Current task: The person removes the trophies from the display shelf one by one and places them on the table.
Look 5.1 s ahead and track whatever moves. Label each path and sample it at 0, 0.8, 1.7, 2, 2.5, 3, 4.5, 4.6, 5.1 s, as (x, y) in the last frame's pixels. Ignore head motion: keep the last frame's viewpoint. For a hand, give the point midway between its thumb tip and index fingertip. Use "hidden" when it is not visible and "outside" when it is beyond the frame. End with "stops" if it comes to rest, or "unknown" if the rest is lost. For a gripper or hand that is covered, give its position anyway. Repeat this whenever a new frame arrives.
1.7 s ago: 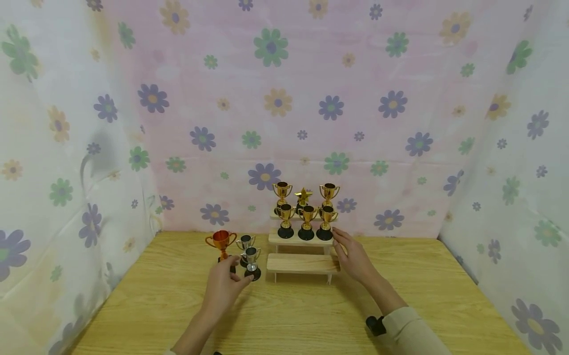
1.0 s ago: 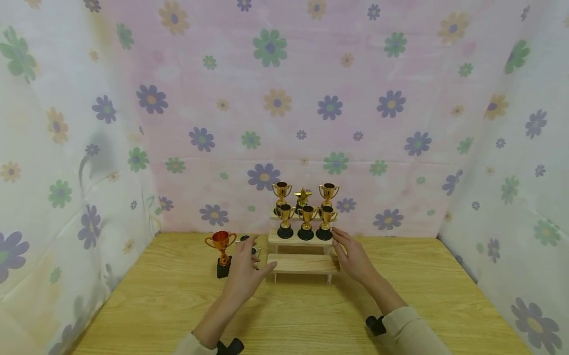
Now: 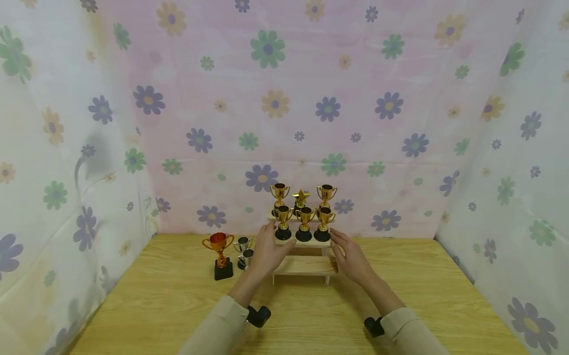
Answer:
small gold trophy cup: (283, 223) (283, 223) (283, 222) (283, 222) (281, 223) (279, 225) (275, 248) (272, 251) (257, 265)
left hand: (279, 229) (280, 230) (281, 231) (280, 231) (279, 232) (277, 236) (272, 259) (270, 262) (255, 276)

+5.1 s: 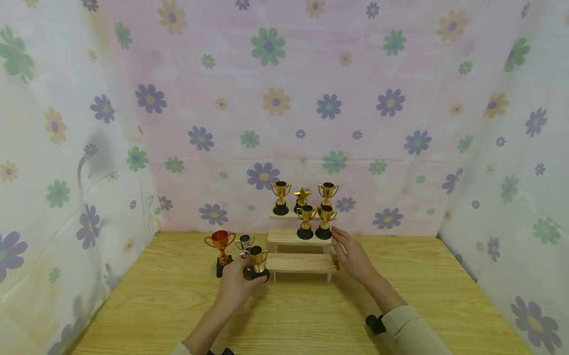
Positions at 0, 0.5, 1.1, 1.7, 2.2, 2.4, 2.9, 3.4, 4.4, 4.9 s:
small gold trophy cup: (258, 262) (245, 269) (238, 272) stops
left hand: (256, 274) (245, 279) (236, 283) (234, 282) (225, 269) (225, 264) (239, 256) (258, 248) (286, 235) (295, 233)

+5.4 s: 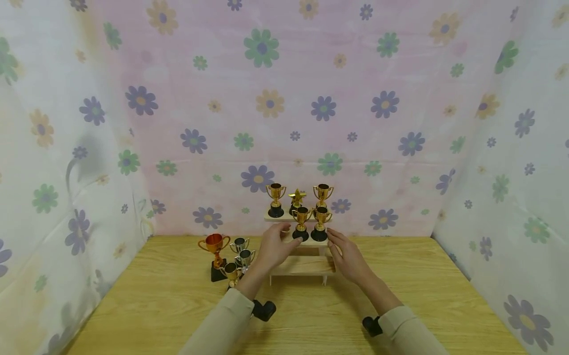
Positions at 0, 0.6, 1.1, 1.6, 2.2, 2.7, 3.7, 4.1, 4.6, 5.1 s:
small gold trophy cup: (301, 224) (302, 224) (301, 222) (300, 222) (296, 225) (293, 229) (311, 253) (316, 260) (321, 268) (326, 277)
left hand: (291, 231) (293, 229) (296, 228) (298, 229) (294, 234) (290, 238) (308, 262) (312, 270) (318, 278) (322, 286)

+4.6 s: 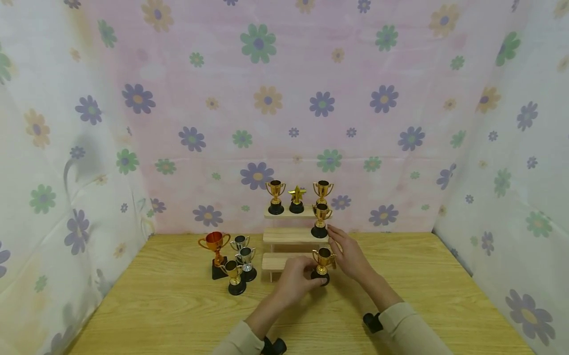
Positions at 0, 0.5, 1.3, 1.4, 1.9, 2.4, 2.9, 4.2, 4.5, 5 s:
small gold trophy cup: (322, 265) (326, 273) (332, 286) stops
left hand: (319, 275) (322, 282) (328, 297) (329, 297) (322, 292) (310, 270) (309, 251) (317, 228) stops

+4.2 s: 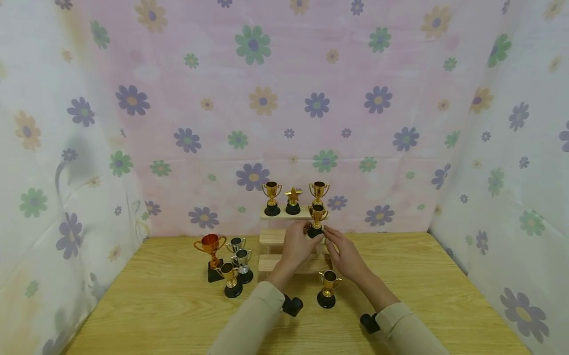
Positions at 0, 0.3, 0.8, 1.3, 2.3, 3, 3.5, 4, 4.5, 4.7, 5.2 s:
small gold trophy cup: (317, 221) (316, 220) (316, 221) (312, 223) (305, 234) (301, 251) (299, 260) (304, 272) (307, 286) (309, 290) (309, 294)
left hand: (313, 228) (313, 227) (312, 227) (310, 230) (303, 243) (299, 261) (297, 269) (300, 281) (303, 297) (304, 302) (303, 305)

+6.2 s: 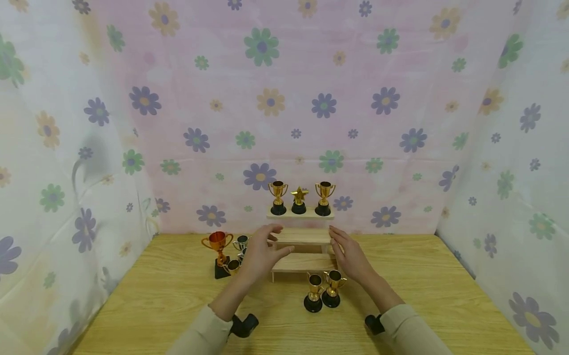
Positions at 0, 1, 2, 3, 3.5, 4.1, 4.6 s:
left hand: (284, 238) (274, 201) (273, 201) (275, 206) (275, 207) (275, 212) (277, 216)

